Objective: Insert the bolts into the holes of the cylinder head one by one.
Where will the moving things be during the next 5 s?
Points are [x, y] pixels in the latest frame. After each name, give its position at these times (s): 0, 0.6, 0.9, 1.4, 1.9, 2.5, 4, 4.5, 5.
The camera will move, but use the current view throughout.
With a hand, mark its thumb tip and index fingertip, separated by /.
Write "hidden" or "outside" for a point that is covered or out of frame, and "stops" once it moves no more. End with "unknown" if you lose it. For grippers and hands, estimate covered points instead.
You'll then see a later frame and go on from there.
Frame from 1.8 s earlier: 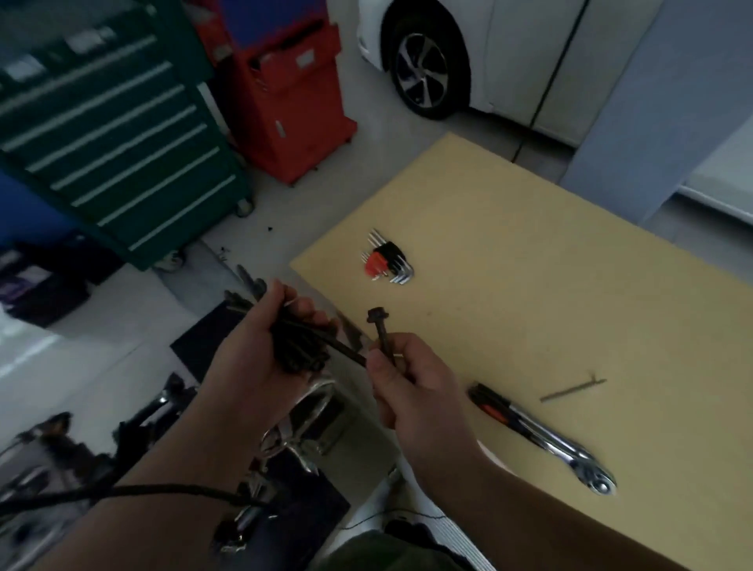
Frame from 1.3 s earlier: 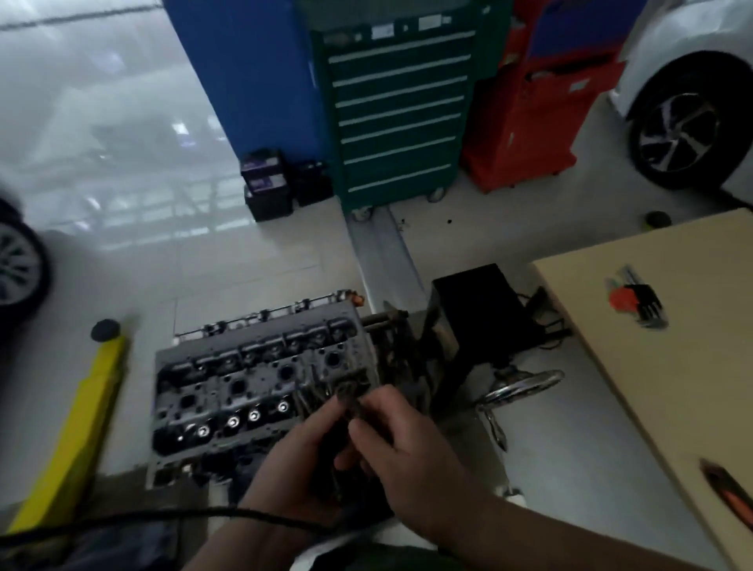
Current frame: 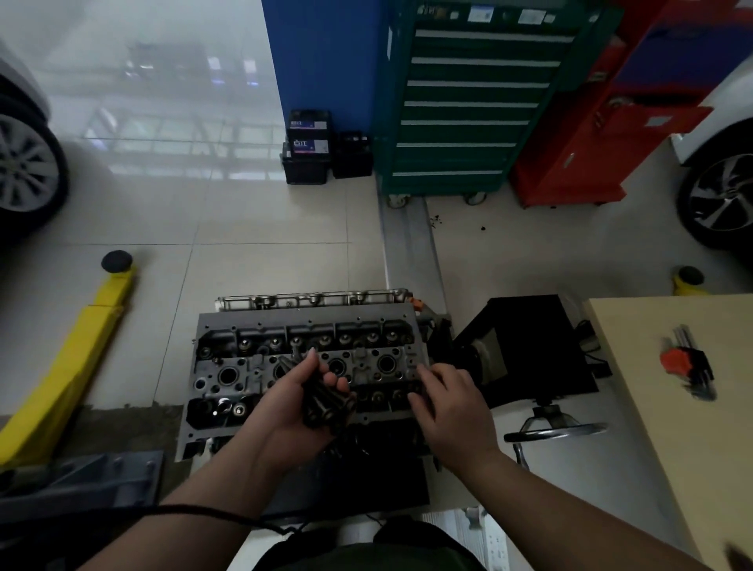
bunch of long dark bolts: [318, 396] [312, 408] [313, 413] [302, 419] [301, 401] [301, 399] [264, 388] [261, 404] [251, 413]
long dark bolt: hidden hidden hidden hidden [321, 402] [377, 328] hidden hidden hidden
left hand: [322, 350]/[326, 371] [313, 361]/[318, 384] [313, 365]/[318, 388] [305, 368]/[308, 392] [314, 373]/[338, 379] [319, 382]/[328, 375] [280, 371]/[288, 356] [277, 386]/[285, 372] [264, 392]/[272, 378]
right hand: [416, 395]/[424, 369] [436, 409]/[425, 398] [430, 409]/[415, 393] [399, 396]/[401, 378] [329, 419]/[336, 408] [388, 335]/[392, 325] [353, 364]/[362, 336] [363, 342]/[362, 338] [366, 334]/[362, 339]

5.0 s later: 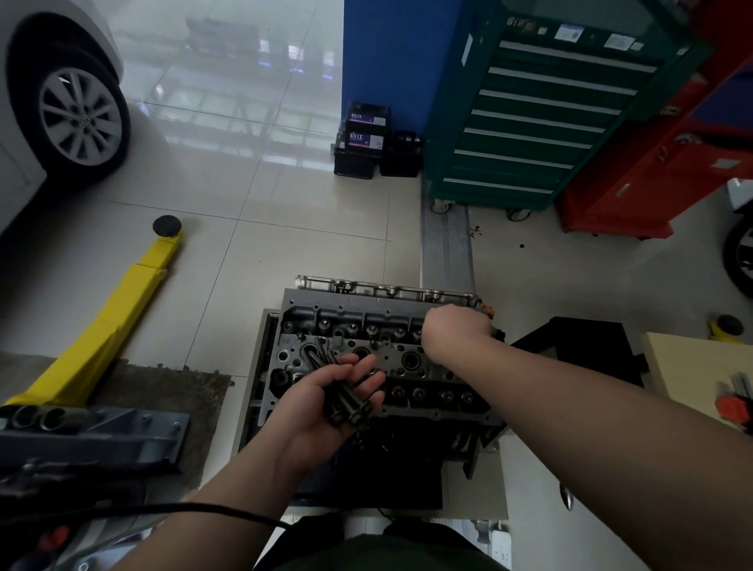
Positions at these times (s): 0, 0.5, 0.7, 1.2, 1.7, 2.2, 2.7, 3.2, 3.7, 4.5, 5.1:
bunch of long dark bolts: [339, 391] [353, 376] [374, 380] [384, 399] [350, 384] [337, 393] [346, 399] [343, 401] [346, 400] [317, 391] [300, 399]
long dark bolt: hidden hidden hidden [457, 375] [453, 383] [457, 391] hidden hidden hidden hidden hidden
long dark bolt: hidden hidden hidden hidden hidden hidden hidden hidden hidden [378, 358] [398, 327]
left hand: [355, 374]/[360, 361] [369, 353]/[379, 355] [392, 355]/[407, 357] [404, 368]/[417, 375] [364, 369]/[378, 364] [353, 377]/[366, 371] [361, 382]/[375, 374] [357, 383]/[371, 376] [360, 379]/[374, 373] [334, 369]/[349, 360] [324, 389]/[336, 368]
right hand: [446, 333]/[440, 337] [378, 404]/[386, 401] [394, 407]/[405, 395] [492, 382]/[490, 376] [460, 388]/[464, 384] [460, 397]/[464, 393] [434, 387]/[437, 375] [429, 378]/[441, 380] [439, 381]/[444, 382] [399, 353]/[407, 346] [397, 326]/[402, 314]

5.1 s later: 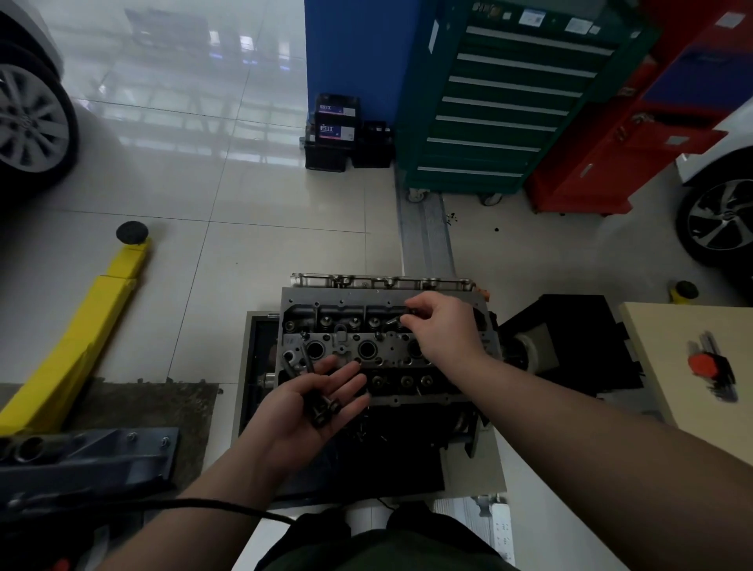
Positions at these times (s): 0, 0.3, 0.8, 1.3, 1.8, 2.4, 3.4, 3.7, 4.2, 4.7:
bunch of long dark bolts: [313, 398] [298, 393] [291, 387] [274, 388] [264, 406] [284, 420] [341, 434] [282, 390] [257, 400] [258, 398]
long dark bolt: hidden hidden hidden hidden hidden hidden [404, 393] [410, 397] [402, 388] [394, 377]
left hand: [336, 385]/[344, 364] [321, 381]/[331, 357] [312, 380]/[326, 350] [292, 376]/[303, 345] [284, 395]/[296, 361] [303, 403]/[317, 377] [372, 418]/[381, 395] [301, 362]/[308, 346] [279, 366]/[284, 363] [281, 365]/[284, 364]
right hand: [402, 316]/[405, 303] [398, 308]/[399, 295] [401, 303]/[403, 292] [387, 314]/[389, 305] [388, 320]/[392, 317] [343, 358]/[358, 375] [396, 408]/[392, 421] [418, 394]/[416, 400] [409, 380]/[405, 388] [404, 365]/[398, 374]

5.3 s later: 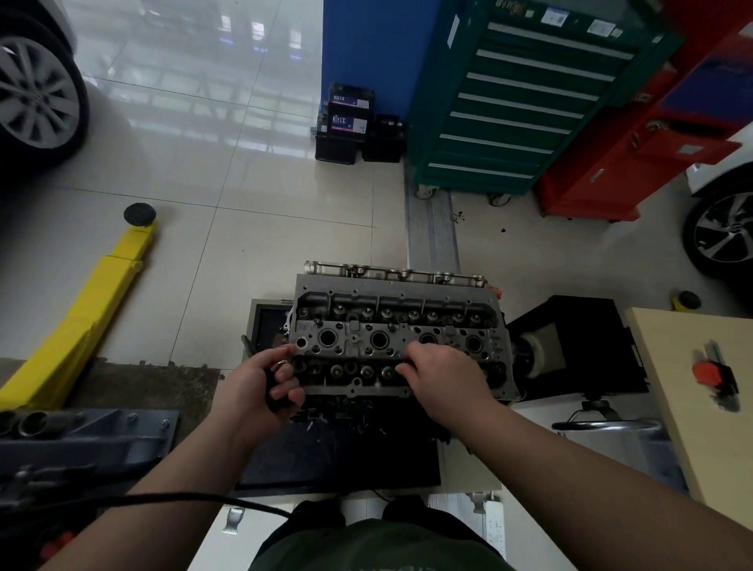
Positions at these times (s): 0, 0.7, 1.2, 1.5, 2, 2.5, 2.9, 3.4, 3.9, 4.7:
bunch of long dark bolts: [271, 386] [274, 386] [306, 362] [301, 382] [289, 395] [286, 399] [284, 400] [290, 397] [291, 395] [297, 400]
long dark bolt: hidden hidden [323, 368] [354, 297] [355, 305] [350, 303] [353, 302] [360, 290] hidden hidden
left hand: [292, 351]/[297, 350] [294, 353]/[301, 350] [308, 319]/[352, 322] [313, 336]/[345, 349] [314, 366]/[317, 361] [308, 367]/[315, 363] [306, 366]/[313, 363] [311, 362]/[317, 360] [312, 361]/[316, 359] [319, 367]/[325, 366]
right hand: [397, 360]/[409, 361] [410, 362]/[410, 357] [318, 377]/[315, 357] [364, 292]/[361, 287] [352, 287]/[355, 293] [348, 285]/[349, 292] [356, 277]/[354, 288] [354, 282]/[352, 291] [346, 285]/[344, 288] [349, 280]/[353, 270]

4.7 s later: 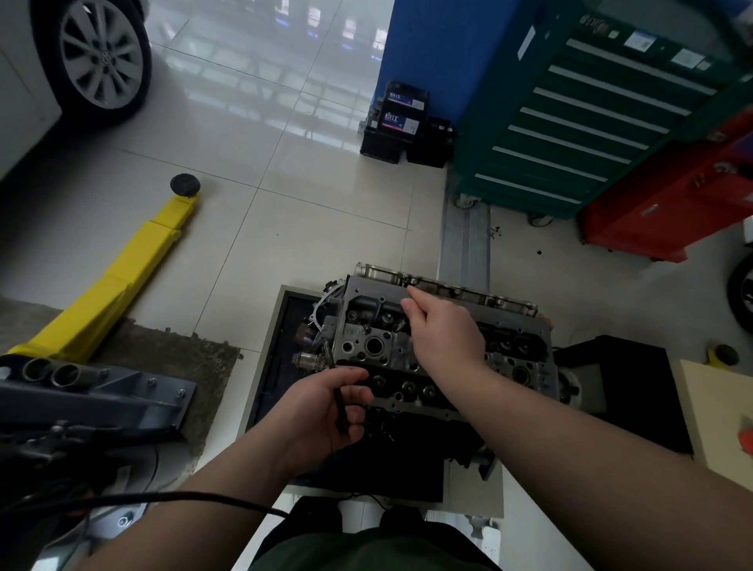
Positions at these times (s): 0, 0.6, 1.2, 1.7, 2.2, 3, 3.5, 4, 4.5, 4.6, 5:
bunch of long dark bolts: [340, 407] [334, 415] [355, 399] hidden hidden hidden hidden hidden hidden hidden hidden
long dark bolt: hidden hidden [370, 372] [428, 369] [411, 378] [408, 380] [402, 379] hidden hidden hidden hidden
left hand: [367, 377]/[370, 376] [360, 385]/[364, 382] [349, 357]/[378, 364] [322, 359]/[327, 365] [317, 389]/[330, 380] [319, 380]/[320, 397] [318, 383]/[319, 400] [319, 383]/[319, 402] [318, 383]/[318, 400] [319, 383]/[319, 400] [333, 341]/[327, 344]
right hand: [409, 292]/[411, 282] [410, 320]/[416, 323] [384, 376]/[387, 358] [432, 372]/[427, 363] [420, 378]/[415, 370] [412, 381]/[407, 370] [411, 381]/[404, 371] [400, 379]/[404, 371] [400, 373]/[408, 375] [389, 370]/[407, 375] [401, 369]/[414, 387]

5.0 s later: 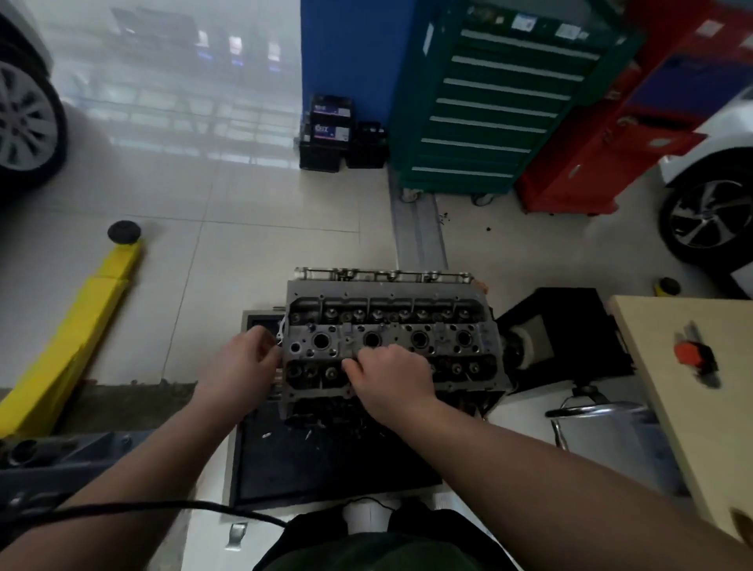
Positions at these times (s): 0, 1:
left hand: [279, 345]/[274, 350] [733, 497]/[734, 503]
right hand: [345, 356]/[364, 370] outside

